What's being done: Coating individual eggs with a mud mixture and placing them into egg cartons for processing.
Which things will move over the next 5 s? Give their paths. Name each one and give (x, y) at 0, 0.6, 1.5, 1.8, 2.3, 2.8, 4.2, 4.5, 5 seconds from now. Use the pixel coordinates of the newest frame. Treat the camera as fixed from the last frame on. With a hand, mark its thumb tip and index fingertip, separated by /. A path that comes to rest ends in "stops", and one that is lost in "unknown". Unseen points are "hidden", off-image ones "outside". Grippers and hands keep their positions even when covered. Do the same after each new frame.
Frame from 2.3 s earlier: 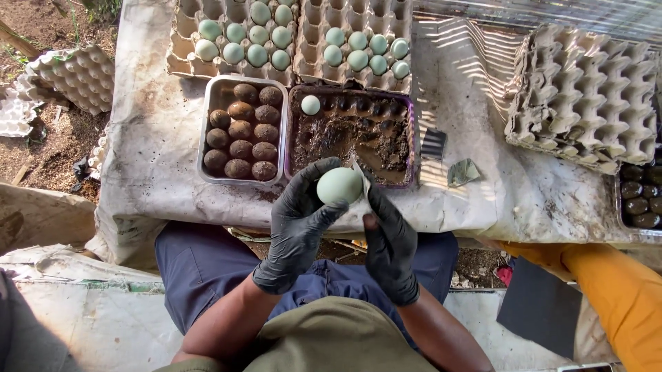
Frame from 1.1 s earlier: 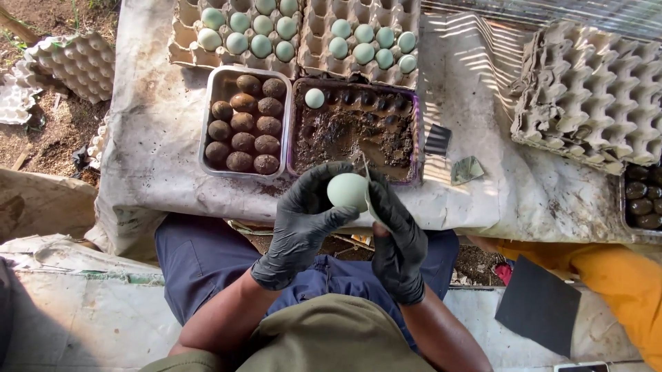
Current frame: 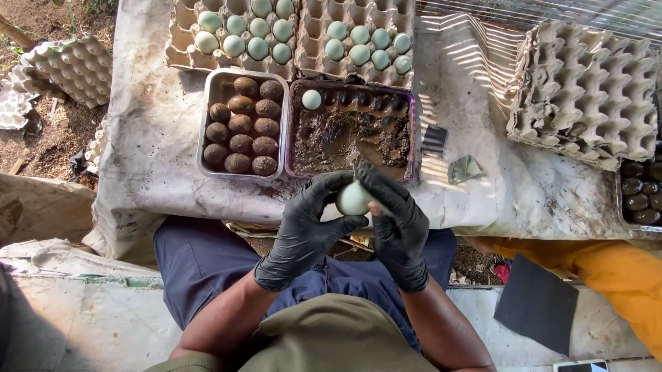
small green-backed sandpaper piece: (361, 186) (366, 183) (373, 196) (361, 180) (366, 199) (374, 190) (365, 196) (373, 194) (348, 189)
left hand: (369, 217)/(354, 175) (362, 208)/(344, 162) (362, 199)/(349, 164) (370, 226)/(356, 182) (355, 204)/(351, 170) (353, 202)/(340, 166) (361, 210)/(345, 168) (361, 216)/(346, 168) (363, 209)/(349, 171)
right hand: (363, 205)/(362, 183) (368, 205)/(374, 182) (367, 210)/(375, 185) (368, 204)/(369, 180) (364, 220)/(370, 202) (371, 199)/(379, 175) (363, 209)/(367, 188) (373, 203)/(377, 178) (359, 210)/(349, 184)

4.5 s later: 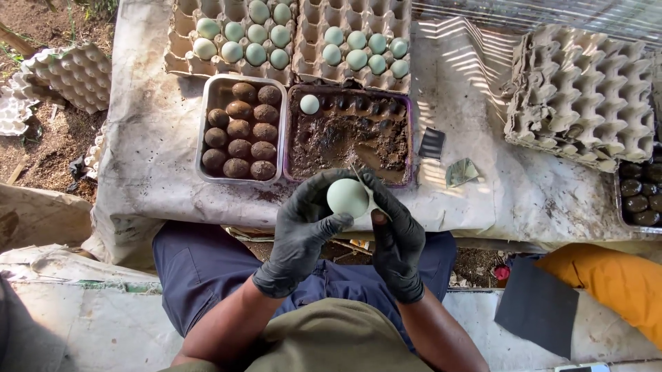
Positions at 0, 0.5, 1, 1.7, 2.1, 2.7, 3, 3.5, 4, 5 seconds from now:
pale blue-green egg: (348, 198) (349, 198) (350, 198) (336, 185) (344, 191) (332, 183) (335, 185) (344, 204) (347, 202) (349, 197)
small green-backed sandpaper piece: (370, 197) (345, 192) (357, 178) (359, 201) (355, 199) (355, 202) (352, 207) (347, 203) (357, 186) (357, 198)
left hand: (358, 220)/(343, 172) (360, 213)/(346, 175) (365, 220)/(349, 173) (344, 197)/(330, 165) (349, 199)/(343, 168) (348, 200)/(322, 161) (344, 197)/(331, 161) (366, 227)/(354, 179) (359, 221)/(342, 174) (355, 201)/(352, 175)
right hand: (370, 207)/(374, 182) (356, 214)/(346, 188) (366, 202)/(357, 177) (353, 218)/(359, 200) (362, 225)/(354, 195) (357, 220)/(357, 198) (367, 220)/(356, 198) (358, 223)/(346, 201) (368, 209)/(363, 185) (367, 216)/(361, 192)

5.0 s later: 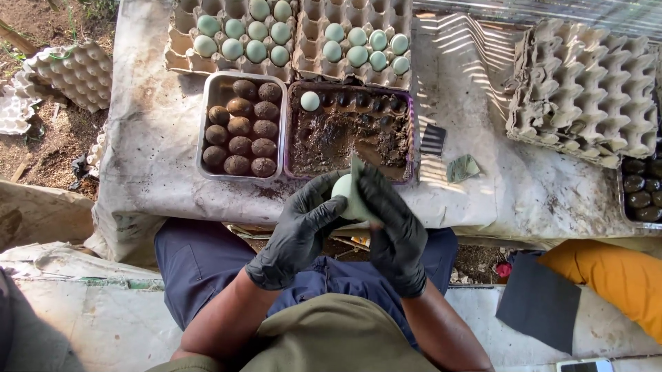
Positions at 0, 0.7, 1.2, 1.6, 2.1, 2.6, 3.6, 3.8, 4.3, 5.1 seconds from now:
pale blue-green egg: (349, 193) (350, 178) (350, 186) (352, 192) (357, 193) (351, 191) (355, 192) (357, 192) (361, 199) (359, 197)
small green-backed sandpaper piece: (356, 193) (366, 194) (368, 199) (371, 200) (375, 197) (353, 228) (370, 209) (363, 227) (379, 213) (382, 196)
left hand: (354, 197)/(351, 171) (351, 185)/(346, 149) (368, 215)/(347, 152) (365, 227)/(350, 156) (368, 226)/(360, 159) (361, 218)/(354, 159) (362, 228)/(361, 157) (363, 228)/(362, 161) (365, 234)/(363, 166) (375, 235)/(370, 161)
right hand: (366, 211)/(360, 187) (364, 198)/(365, 175) (359, 206)/(363, 180) (372, 211)/(366, 184) (381, 216)/(372, 182) (366, 246)/(344, 225) (380, 258)/(366, 208) (367, 260)/(358, 215) (388, 267)/(374, 206) (388, 247)/(373, 189)

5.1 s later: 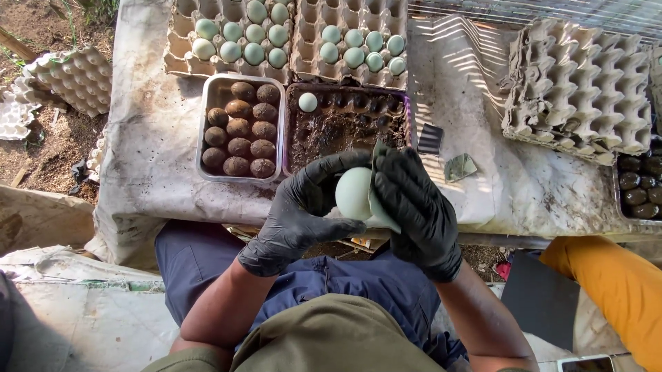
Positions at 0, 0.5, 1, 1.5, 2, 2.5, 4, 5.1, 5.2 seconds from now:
pale blue-green egg: (356, 193) (355, 194) (359, 197) (359, 189) (358, 190) (356, 186) (349, 152) (351, 157) (356, 160)
small green-backed sandpaper piece: (379, 192) (371, 209) (370, 215) (383, 192) (384, 179) (371, 209) (370, 144) (373, 158) (375, 152)
left hand: (371, 230)/(366, 158) (362, 233)/(360, 164) (367, 235)/(365, 164) (364, 228)/(359, 157) (361, 225)/(359, 160) (359, 222)/(359, 155) (354, 180)/(350, 122) (351, 185)/(349, 128) (358, 188)/(354, 126)
right hand: (384, 242)/(370, 185) (386, 269)/(364, 204) (380, 251)/(370, 196) (385, 250)/(374, 191) (387, 226)/(377, 175) (380, 261)/(357, 214) (382, 184)/(366, 146) (382, 190)/(366, 156) (382, 185)/(370, 150)

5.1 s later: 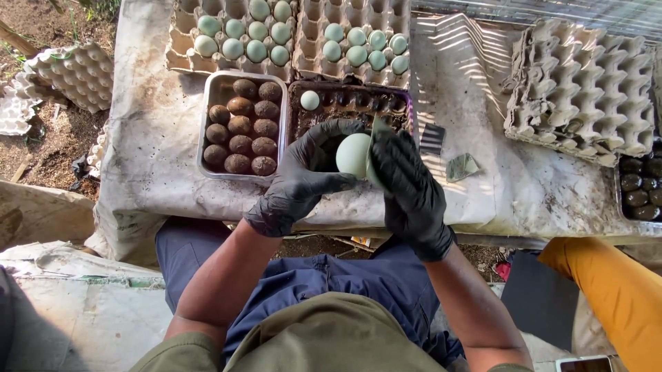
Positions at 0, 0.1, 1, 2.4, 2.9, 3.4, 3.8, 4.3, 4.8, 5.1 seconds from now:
pale blue-green egg: (355, 156) (359, 159) (357, 147) (350, 147) (354, 149) (353, 148) (359, 158) (355, 155) (352, 156) (343, 148)
small green-backed sandpaper piece: (376, 157) (379, 151) (374, 159) (374, 147) (374, 145) (367, 148) (369, 146) (373, 143) (359, 151) (373, 153)
left hand: (354, 184)/(352, 126) (361, 187)/(358, 125) (359, 164)/(358, 115) (358, 148)/(362, 110) (364, 170)/(348, 122) (369, 171)/(353, 115) (365, 181)/(356, 131) (369, 179)/(349, 127) (365, 177)/(351, 130) (360, 175)/(341, 127)
right hand: (385, 189)/(370, 155) (386, 184)/(374, 149) (379, 188)/(367, 158) (379, 174)/(369, 144) (383, 172)/(369, 142) (374, 172)/(368, 142) (378, 172)/(372, 144) (380, 166)/(371, 138) (373, 180)/(358, 153) (379, 172)/(380, 151)

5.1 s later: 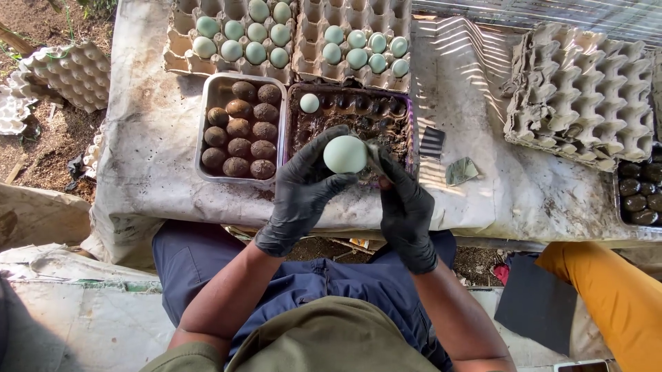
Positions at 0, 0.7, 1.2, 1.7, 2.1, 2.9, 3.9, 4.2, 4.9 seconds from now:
pale blue-green egg: (344, 155) (342, 167) (341, 174) (301, 148) (305, 117) (327, 95) (326, 103) stops
small green-backed sandpaper piece: (374, 159) (354, 161) (378, 165) (461, 170) (452, 164) (443, 167) stops
left hand: (361, 182)/(342, 133) (366, 183)/(352, 136) (353, 194)/(344, 155) (312, 159)/(294, 133) (317, 125)/(303, 101) (330, 105)/(335, 89) (325, 107)/(330, 93) (328, 100)/(327, 89) (334, 67)/(333, 52)
right hand: (380, 178)/(381, 157) (378, 184)/(351, 165) (391, 183)/(380, 163) (466, 174)/(470, 169) (459, 168)/(461, 165) (450, 173)/(453, 167) (450, 172)/(453, 166) (449, 173)/(452, 168) (448, 180)/(451, 169)

